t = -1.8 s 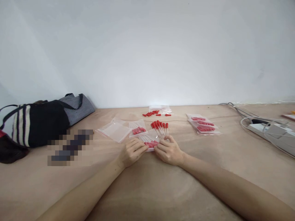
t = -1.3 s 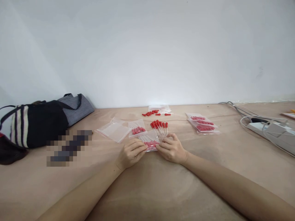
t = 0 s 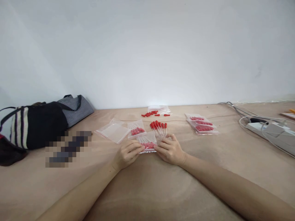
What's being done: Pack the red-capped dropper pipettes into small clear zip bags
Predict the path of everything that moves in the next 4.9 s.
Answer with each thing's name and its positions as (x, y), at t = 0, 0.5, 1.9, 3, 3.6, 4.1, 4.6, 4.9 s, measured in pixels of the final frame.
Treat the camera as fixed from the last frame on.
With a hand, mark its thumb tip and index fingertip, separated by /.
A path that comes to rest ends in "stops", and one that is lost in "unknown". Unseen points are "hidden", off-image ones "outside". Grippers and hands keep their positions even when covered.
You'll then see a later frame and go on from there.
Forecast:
clear zip bag of red-capped pipettes: (147, 143) (147, 143) (145, 144) (145, 147) (146, 144) (134, 143) (136, 124) (136, 123)
left hand: (141, 151)/(146, 149) (142, 150)/(147, 149) (144, 152)/(147, 153) (143, 149)/(137, 140) (148, 146)/(143, 148) (129, 142)/(124, 148) (129, 120)/(128, 119) (116, 131)/(114, 129)
right hand: (157, 147)/(156, 149) (155, 150)/(153, 150) (158, 149)/(155, 149) (154, 167)/(150, 160) (155, 166)/(151, 166) (165, 169)/(157, 166) stops

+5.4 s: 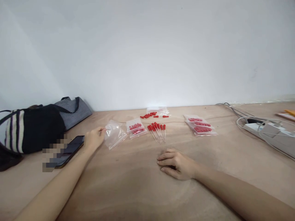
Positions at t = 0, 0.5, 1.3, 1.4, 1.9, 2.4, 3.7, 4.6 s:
small clear zip bag: (115, 134) (150, 154) (147, 157) (147, 157) stops
left hand: (105, 130)/(105, 131) (137, 150)/(132, 149) (159, 169)/(158, 147) (158, 167)/(157, 147) (156, 159)/(159, 150) stops
right hand: (163, 170)/(157, 169) (166, 155)/(160, 144) (166, 159)/(162, 160) (167, 160)/(163, 161) (167, 159)/(161, 158) (167, 158)/(161, 158) (166, 157)/(160, 155) (165, 159)/(159, 157)

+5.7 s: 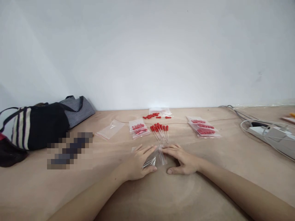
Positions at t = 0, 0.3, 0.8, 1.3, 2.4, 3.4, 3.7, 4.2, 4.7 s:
small clear zip bag: (150, 157) (150, 157) (151, 156) (153, 157) (152, 157) (152, 158) (152, 157) (153, 160) (157, 157)
red-capped dropper pipette: (167, 133) (167, 133) (167, 133) (167, 133) (170, 135) (159, 158) (155, 161) (155, 159) (155, 159)
left hand: (156, 169)/(157, 148) (156, 166)/(156, 149) (156, 164)/(157, 149) (156, 169)/(156, 146) (158, 169)/(158, 148) (159, 170)/(159, 148) (158, 168)/(159, 146) (151, 172)/(157, 154) (157, 168)/(160, 151)
right hand: (170, 176)/(159, 152) (172, 179)/(161, 161) (170, 177)/(159, 159) (171, 184)/(159, 170) (170, 125)/(173, 130) (163, 158)/(166, 152) (163, 161)/(163, 158) (162, 158)/(166, 154) (166, 126)/(166, 127)

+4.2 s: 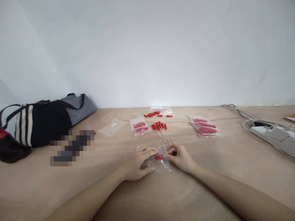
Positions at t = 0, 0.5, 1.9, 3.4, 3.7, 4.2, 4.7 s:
red-capped dropper pipette: (166, 131) (166, 131) (163, 152) hidden hidden hidden hidden
red-capped dropper pipette: hidden hidden (165, 130) (180, 140) (183, 146) (173, 154) (162, 158)
left hand: (152, 170)/(158, 153) (158, 166)/(161, 150) (154, 168)/(158, 152) stops
right hand: (163, 156)/(167, 152) (166, 125)/(167, 126) (172, 155)/(173, 154) (182, 127)/(183, 129) (190, 134)/(190, 137) (177, 153)/(180, 151) (172, 160)/(172, 155)

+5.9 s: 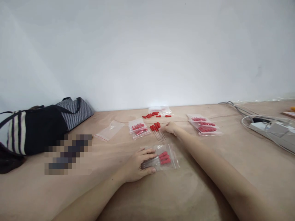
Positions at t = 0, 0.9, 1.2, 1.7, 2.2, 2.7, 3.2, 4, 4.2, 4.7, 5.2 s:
red-capped dropper pipette: (162, 131) (181, 133) (187, 142) (171, 148) (161, 150) (158, 155) hidden hidden hidden hidden hidden
red-capped dropper pipette: hidden (161, 131) (161, 131) (161, 131) (161, 131) (161, 131) (161, 131) (161, 131) (161, 131) (190, 142) (183, 144)
left hand: (156, 171)/(159, 157) (155, 171)/(158, 157) (155, 170)/(159, 156) (155, 170)/(157, 152) (156, 170)/(158, 151) (156, 170)/(158, 152) (156, 171)/(158, 155) stops
right hand: (159, 130)/(165, 130) (179, 129)/(183, 123) (187, 136)/(190, 135) (175, 145)/(177, 142) (167, 148)/(165, 148) (167, 149)/(169, 152) (158, 133)/(163, 134) (162, 134)/(163, 133) (161, 132)/(163, 132) (185, 140)/(185, 143) (189, 135)/(185, 141)

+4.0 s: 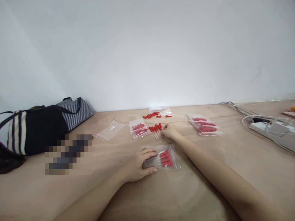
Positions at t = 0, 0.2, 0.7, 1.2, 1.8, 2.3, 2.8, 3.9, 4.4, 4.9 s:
small clear zip bag: (160, 158) (160, 158) (160, 157) (160, 157) (161, 158) (159, 158) (160, 158) (156, 161) (151, 156) (158, 153)
red-capped dropper pipette: (161, 131) (162, 131) (191, 141) (184, 144) (182, 145) (170, 148) (162, 153) hidden hidden hidden
left hand: (157, 171)/(159, 156) (157, 171)/(159, 155) (156, 171)/(159, 156) (156, 170)/(159, 155) (155, 170)/(159, 156) (155, 171)/(160, 156) (155, 170)/(161, 157) (143, 162)/(151, 156) (148, 178)/(155, 161) (156, 170)/(164, 161)
right hand: (162, 134)/(163, 133) (161, 132)/(163, 132) (186, 139)/(186, 143) (189, 135)/(185, 141) (182, 145)/(180, 145) (171, 149)/(170, 149) (170, 152)/(168, 152) (172, 155)/(167, 158) (167, 160)/(162, 157) (175, 159)/(173, 159)

